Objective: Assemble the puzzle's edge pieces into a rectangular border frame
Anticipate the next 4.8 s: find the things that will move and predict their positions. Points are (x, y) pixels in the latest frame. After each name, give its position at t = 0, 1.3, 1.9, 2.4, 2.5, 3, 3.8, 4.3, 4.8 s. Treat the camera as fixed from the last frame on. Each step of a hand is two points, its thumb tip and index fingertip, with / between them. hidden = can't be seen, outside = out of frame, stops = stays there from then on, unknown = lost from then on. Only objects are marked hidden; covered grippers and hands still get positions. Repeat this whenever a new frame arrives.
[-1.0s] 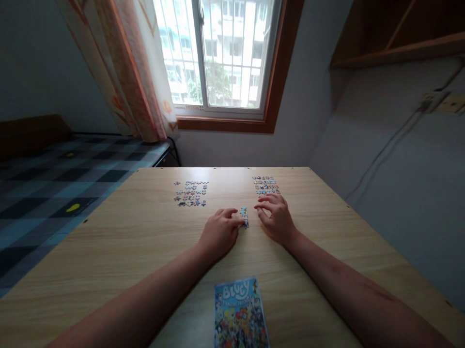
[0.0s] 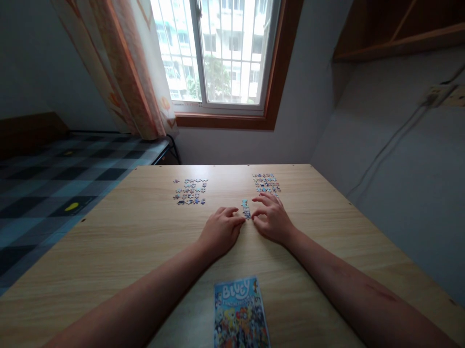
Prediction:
small multicolored puzzle piece: (182, 196) (182, 196) (182, 196) (182, 196) hidden hidden hidden (180, 191) (239, 221)
left hand: (241, 223)/(246, 222) (243, 223)/(249, 221) (239, 226)/(243, 228) (214, 206)/(212, 208) (195, 196)/(194, 197) (182, 196)/(180, 195) (183, 196)/(181, 196) (183, 188)/(184, 189) (234, 222)/(243, 221)
right hand: (255, 218)/(252, 221) (257, 215)/(255, 218) (255, 213)/(252, 216) (255, 211)/(252, 213) (256, 211)/(252, 213) (256, 210)/(251, 212) (255, 211)/(250, 213) (256, 210)/(252, 212) (256, 208)/(251, 209)

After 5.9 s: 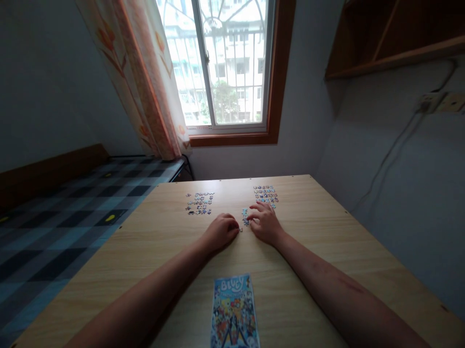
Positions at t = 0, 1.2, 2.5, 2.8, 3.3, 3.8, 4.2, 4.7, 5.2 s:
left hand: (236, 230)/(239, 231) (243, 226)/(245, 227) (244, 226)/(244, 230) (245, 226)/(245, 229) (243, 225)/(245, 228) (244, 223)/(248, 224) (244, 224)/(250, 224) stops

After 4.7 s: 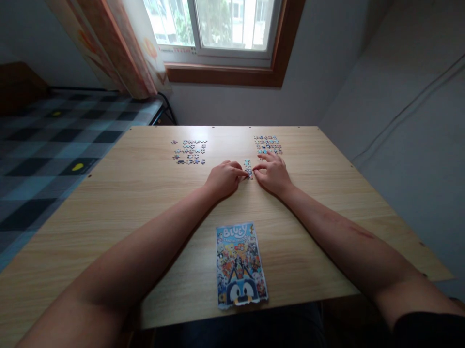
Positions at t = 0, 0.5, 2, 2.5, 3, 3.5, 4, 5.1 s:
left hand: (242, 176)/(249, 177) (241, 175)/(249, 174) (225, 175)/(233, 178) (226, 177)/(229, 183) (227, 181)/(230, 186) stops

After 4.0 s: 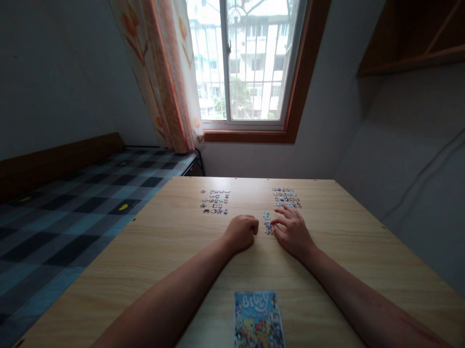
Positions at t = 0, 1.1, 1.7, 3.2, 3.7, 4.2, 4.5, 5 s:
small dark puzzle piece: (203, 206) (203, 206) (203, 206) (203, 205) (202, 203) (246, 205) (267, 222) (269, 223)
left hand: (250, 232)/(255, 237) (250, 233)/(255, 238) (250, 233)/(255, 238) (204, 205)/(199, 207) (202, 206)/(199, 206) (247, 204)/(244, 204) (267, 224)/(267, 222) (268, 224)/(267, 220)

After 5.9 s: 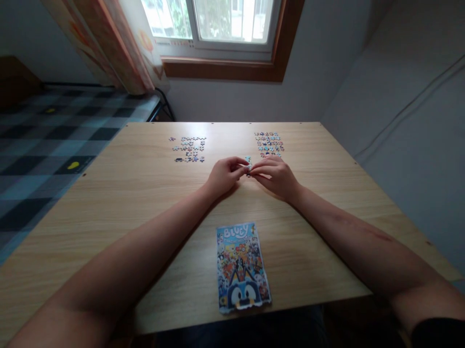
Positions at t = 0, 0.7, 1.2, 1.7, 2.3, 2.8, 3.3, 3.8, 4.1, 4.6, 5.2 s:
small dark puzzle piece: (249, 169) (258, 159) (264, 151) (253, 165) (249, 170) (251, 175) (251, 174) (249, 176) stops
left hand: (248, 169)/(249, 167) (242, 165)/(243, 166) (237, 166)/(240, 167) (237, 170)/(242, 168) (245, 174)/(248, 170) (248, 175)/(250, 173) (246, 175)/(250, 173) (239, 174)/(249, 173) stops
right hand: (251, 175)/(249, 178) (261, 163)/(259, 163) (267, 155)/(266, 155) (257, 168)/(253, 165) (254, 173)/(252, 150) (254, 175)/(252, 177) (254, 175)/(252, 177) (254, 178)/(250, 180) (253, 180)/(249, 182) (254, 177)/(249, 178) (261, 172)/(254, 174)

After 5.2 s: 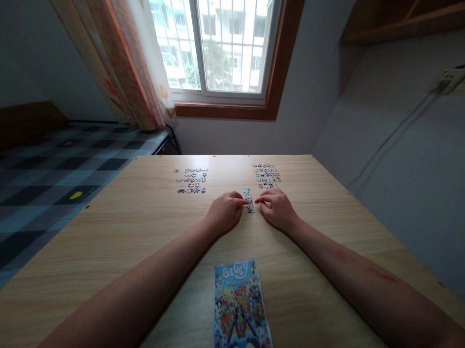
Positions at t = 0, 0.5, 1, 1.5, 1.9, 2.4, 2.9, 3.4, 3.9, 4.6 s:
left hand: (241, 206)/(250, 205) (245, 207)/(253, 207) (244, 206)/(255, 206) (242, 206)/(253, 203) (241, 206)/(250, 209) (239, 206)/(246, 211) (241, 201)/(242, 207) (240, 207)/(240, 212) stops
right hand: (262, 203)/(255, 205) (263, 202)/(255, 204) (263, 201)/(255, 202) (263, 199)/(256, 200) (264, 200)/(257, 202) (268, 200)/(263, 205) (268, 198)/(266, 207) (263, 200)/(265, 209) (260, 202)/(262, 211) (263, 202)/(255, 208)

